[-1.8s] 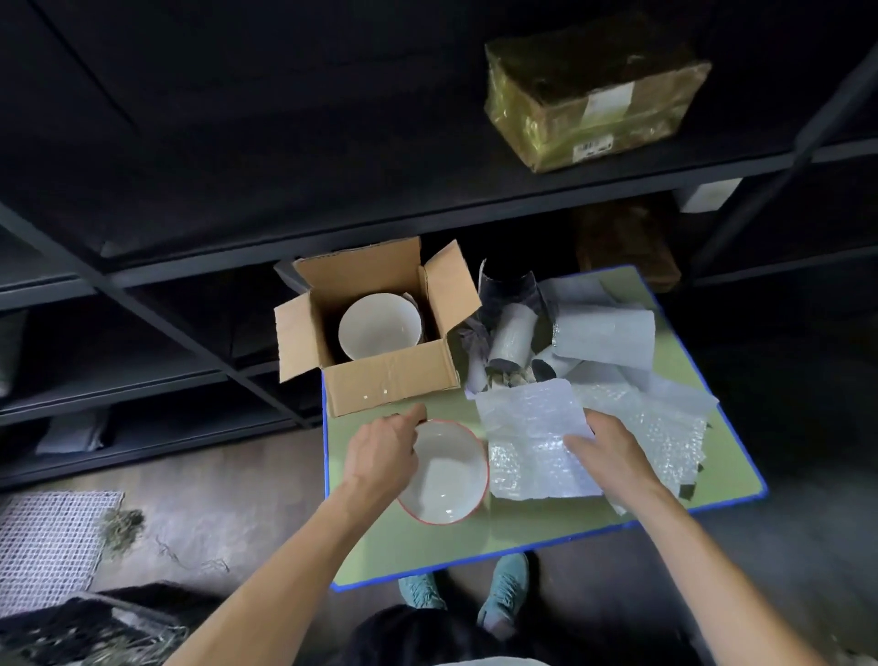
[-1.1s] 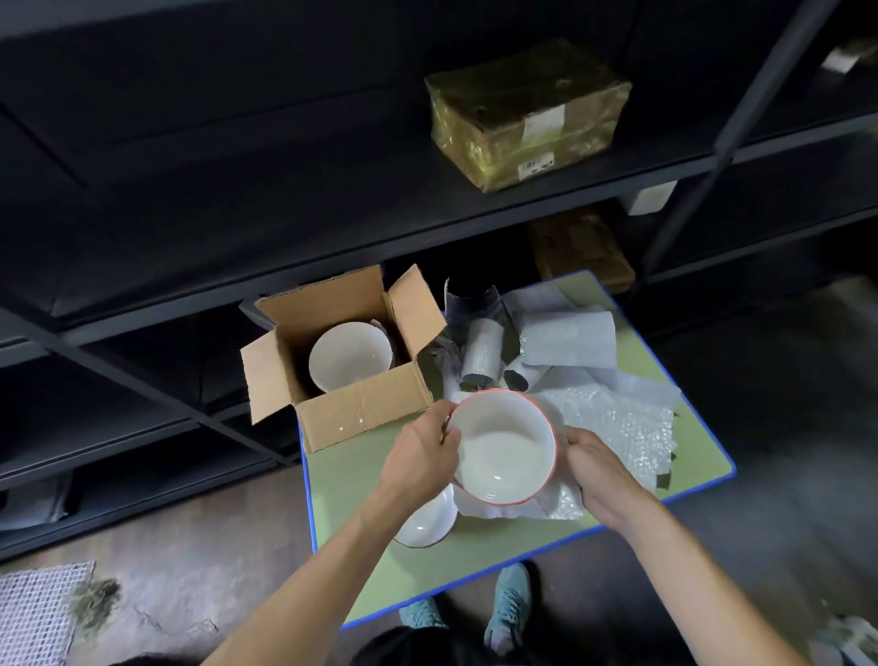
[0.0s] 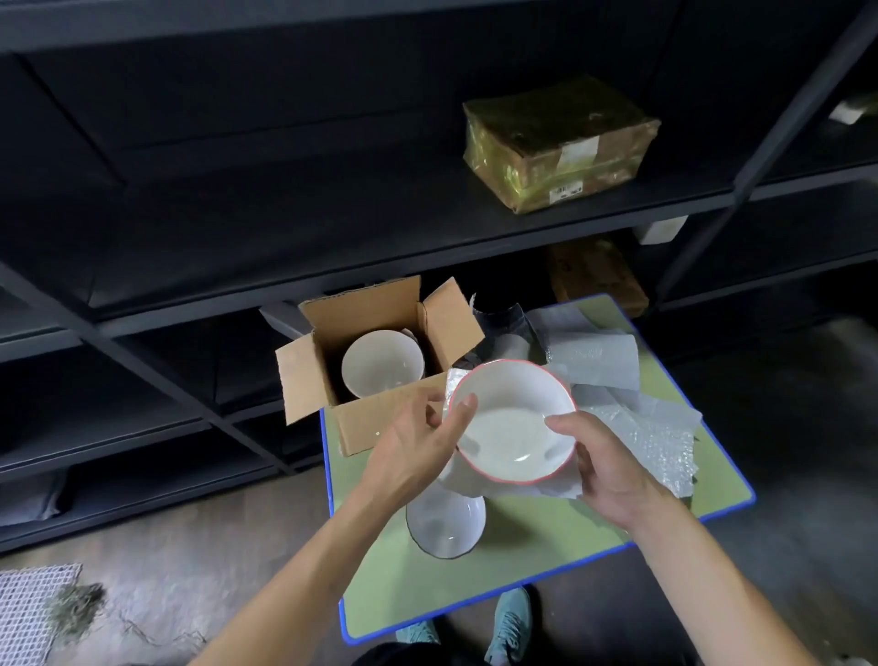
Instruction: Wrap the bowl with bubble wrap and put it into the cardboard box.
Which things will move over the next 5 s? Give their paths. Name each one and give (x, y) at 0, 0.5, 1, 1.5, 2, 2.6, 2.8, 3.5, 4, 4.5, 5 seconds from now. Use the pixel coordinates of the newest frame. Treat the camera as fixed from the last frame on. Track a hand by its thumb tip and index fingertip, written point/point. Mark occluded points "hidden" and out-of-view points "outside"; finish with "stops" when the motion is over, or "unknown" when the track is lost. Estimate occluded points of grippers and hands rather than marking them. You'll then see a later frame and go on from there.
large white bowl with red rim: (512, 422) (429, 413) (385, 370) (382, 344) (381, 354) (383, 360) (385, 361) (383, 361) (373, 357) stops
bubble wrap sheet: (514, 483) (429, 480) (388, 424) (388, 385) hidden hidden hidden hidden hidden hidden hidden
left hand: (471, 393)/(462, 407) (379, 390)/(392, 401) (334, 353)/(354, 366) (333, 333)/(345, 343) (338, 346)/(339, 344) (345, 346)/(341, 323) (345, 346)/(345, 325) (340, 358)/(348, 342) (324, 376)/(316, 347) (325, 374)/(314, 344) (327, 388)/(312, 360)
right hand: (548, 420)/(516, 408) (456, 415)/(429, 403) (417, 349)/(406, 357) (415, 331)/(407, 326) (415, 347)/(415, 316) (421, 358)/(417, 324) (423, 361)/(417, 324) (418, 358)/(410, 316) (343, 387)/(382, 347) (345, 390)/(381, 344) (369, 378)/(393, 353)

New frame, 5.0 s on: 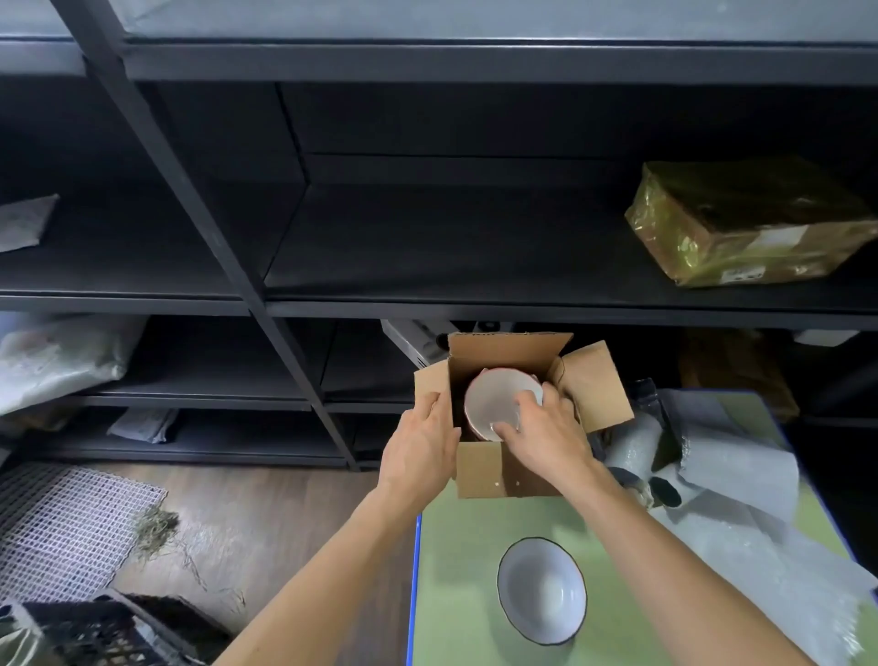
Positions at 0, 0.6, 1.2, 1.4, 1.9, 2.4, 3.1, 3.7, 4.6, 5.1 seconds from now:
small white bowl with brown rim: (540, 590) (540, 590) (540, 590) (540, 590) (540, 590) (540, 590) (546, 589) (601, 598) (648, 593) (639, 592)
bubble wrap sheet: hidden (740, 586) (740, 586) (740, 586) (761, 605) (759, 601) (632, 566) (664, 582) (676, 637) (616, 584)
left hand: (457, 422)/(447, 389) (476, 480)/(482, 470) (591, 563)/(593, 538) (649, 573)/(647, 543) (737, 603)/(716, 558) (731, 588)/(716, 545) (520, 559)/(519, 528) (557, 553)/(569, 535) (600, 558)/(611, 546) (597, 555)/(552, 512)
right hand: (496, 422)/(522, 401) (552, 494)/(551, 476) (652, 599)/(658, 560) (721, 624)/(733, 588) outside/(846, 655) (850, 641)/(834, 618) (698, 577)/(690, 549) (719, 633)/(710, 633) (708, 612)/(664, 592) (668, 617)/(626, 577)

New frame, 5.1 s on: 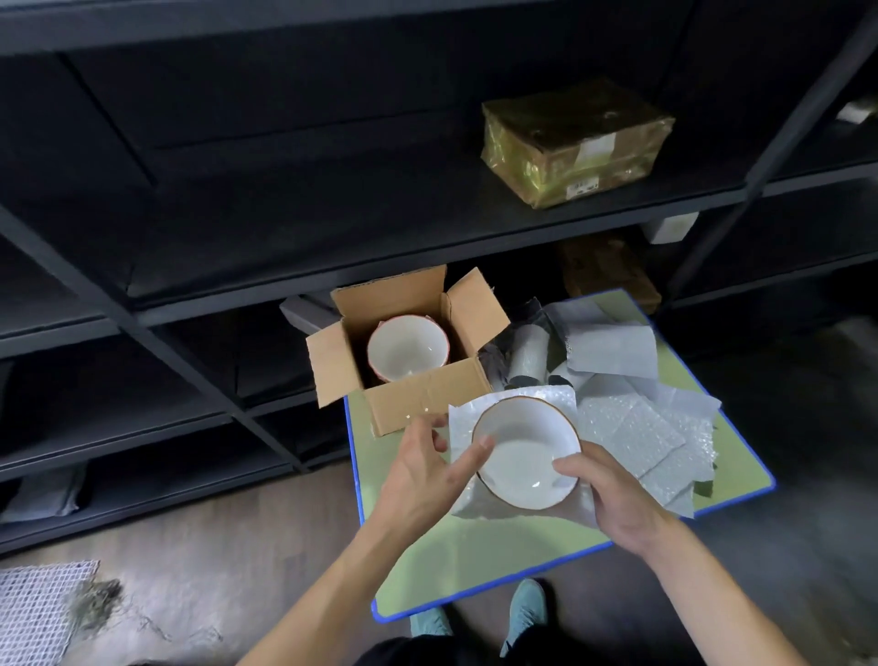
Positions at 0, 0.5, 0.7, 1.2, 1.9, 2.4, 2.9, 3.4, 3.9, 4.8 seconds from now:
small white bowl with brown rim: (525, 452) (444, 418) (418, 395) (409, 328) (404, 342) (405, 346) (406, 347) (408, 347) (400, 345) (407, 348)
bubble wrap sheet: (519, 460) (449, 421) (421, 394) (414, 338) (411, 309) hidden hidden hidden hidden hidden
left hand: (487, 434)/(453, 418) (419, 404)/(427, 396) (391, 382)/(397, 391) (370, 318)/(385, 328) (363, 336)/(369, 342) (367, 345)/(372, 330) (373, 351)/(373, 332) (372, 343)/(373, 318) (369, 345)/(369, 335) (375, 384)/(374, 369)
right hand: (551, 464)/(523, 450) (470, 416)/(449, 412) (446, 389)/(432, 389) (437, 322)/(425, 319) (437, 343)/(427, 317) (445, 356)/(430, 325) (441, 349)/(428, 310) (438, 353)/(424, 317) (388, 367)/(411, 330) (436, 383)/(440, 357)

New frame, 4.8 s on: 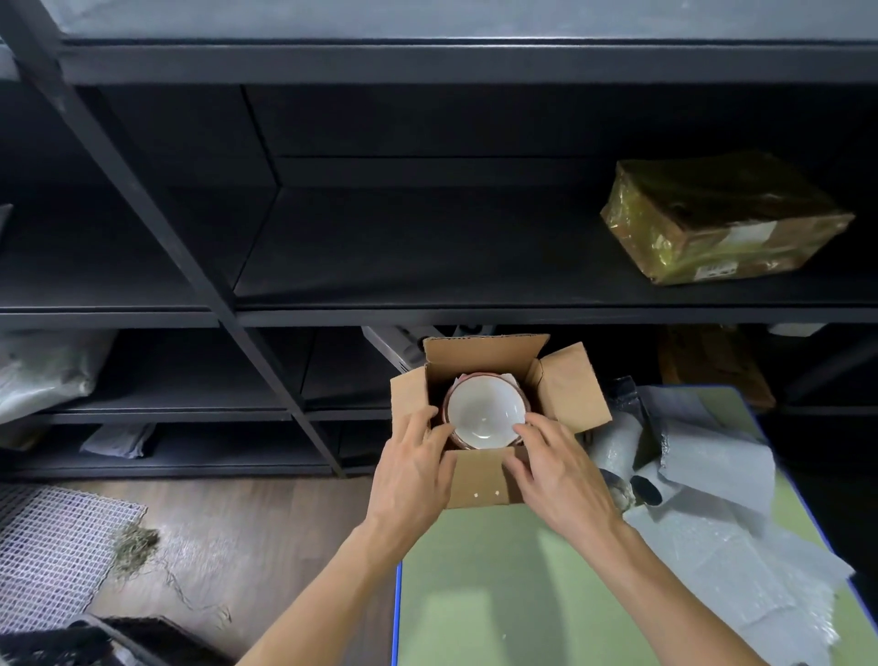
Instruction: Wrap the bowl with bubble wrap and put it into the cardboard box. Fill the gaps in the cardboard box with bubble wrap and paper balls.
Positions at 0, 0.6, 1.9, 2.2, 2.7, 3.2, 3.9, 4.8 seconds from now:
bubble wrap sheet: (716, 560) (716, 560) (708, 564) (709, 565) (707, 567) (739, 578) (697, 516) (588, 455)
left hand: (448, 449)/(449, 430) (476, 498)/(479, 485) (674, 559)/(662, 521) (677, 558)/(663, 522) (676, 569)/(663, 527) (686, 557)/(662, 516) (634, 474)/(637, 476) (512, 429)/(525, 431)
right hand: (512, 462)/(521, 433) (542, 518)/(546, 474) (744, 576)/(760, 546) (744, 561)/(754, 526) (775, 577)/(765, 540) (819, 582)/(788, 568) (755, 514)/(728, 504) (626, 471)/(619, 478)

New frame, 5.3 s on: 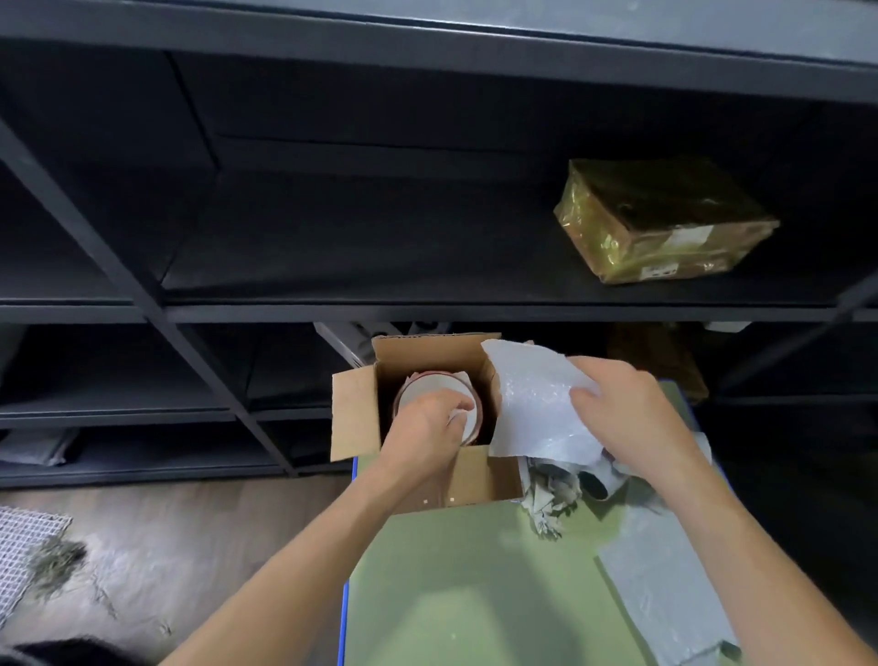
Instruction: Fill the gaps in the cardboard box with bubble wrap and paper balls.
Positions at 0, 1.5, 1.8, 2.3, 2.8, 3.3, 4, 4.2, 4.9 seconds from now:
bubble wrap sheet: (540, 402) (483, 399) (470, 383) (465, 377) (484, 401) (469, 385) stops
bubble wrap sheet: (667, 584) (667, 584) (667, 584) (667, 584) (667, 584) (667, 584) (667, 584) (667, 584) (720, 593)
left hand: (460, 411)/(470, 408) (453, 354)/(459, 353) (452, 359)/(454, 361) (440, 362)/(441, 361) (447, 373)/(451, 366) (461, 447)/(462, 454) (634, 555)/(628, 538) (651, 586)/(638, 537) (622, 567)/(632, 525)
right hand: (586, 392)/(543, 370) (489, 386)/(489, 384) (495, 408)/(486, 400) (486, 395)/(480, 385) (499, 391)/(498, 392) (551, 458)/(542, 459) (672, 556)/(665, 534) (717, 600)/(722, 575) (732, 593)/(736, 596)

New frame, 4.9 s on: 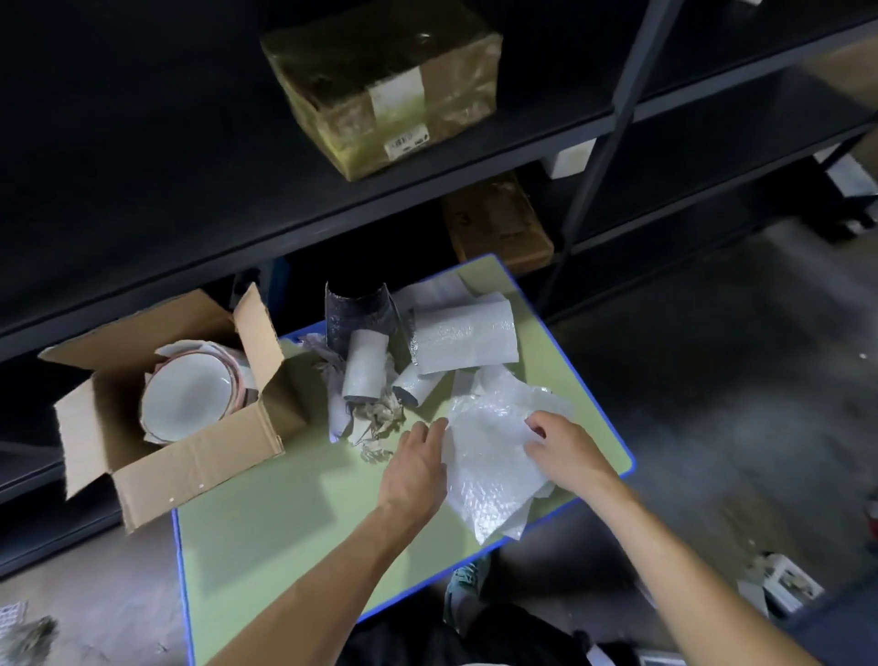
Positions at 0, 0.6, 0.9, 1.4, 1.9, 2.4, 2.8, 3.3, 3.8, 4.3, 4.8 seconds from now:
bubble wrap sheet: (494, 460) (360, 451) (253, 434) (154, 349) (148, 361) (190, 372) (185, 371) (212, 379) stops
left hand: (437, 463)/(443, 420) (310, 426)/(331, 420) (193, 405)/(214, 387) (216, 382)/(216, 396) (212, 381)/(220, 387) (203, 387)/(218, 376) (196, 399)/(209, 403) (183, 417)/(203, 417) (178, 423)/(199, 423) (178, 419)/(191, 421) (165, 450)/(175, 467)
right hand: (536, 445)/(538, 446) (421, 423)/(438, 421) (327, 404)/(324, 419) (234, 324)/(204, 331) (211, 330)/(201, 344) (224, 382)/(220, 396) (211, 364)/(235, 385) (235, 350)/(249, 352) (240, 357)/(251, 362) (238, 362)/(243, 364) (233, 398)/(240, 407)

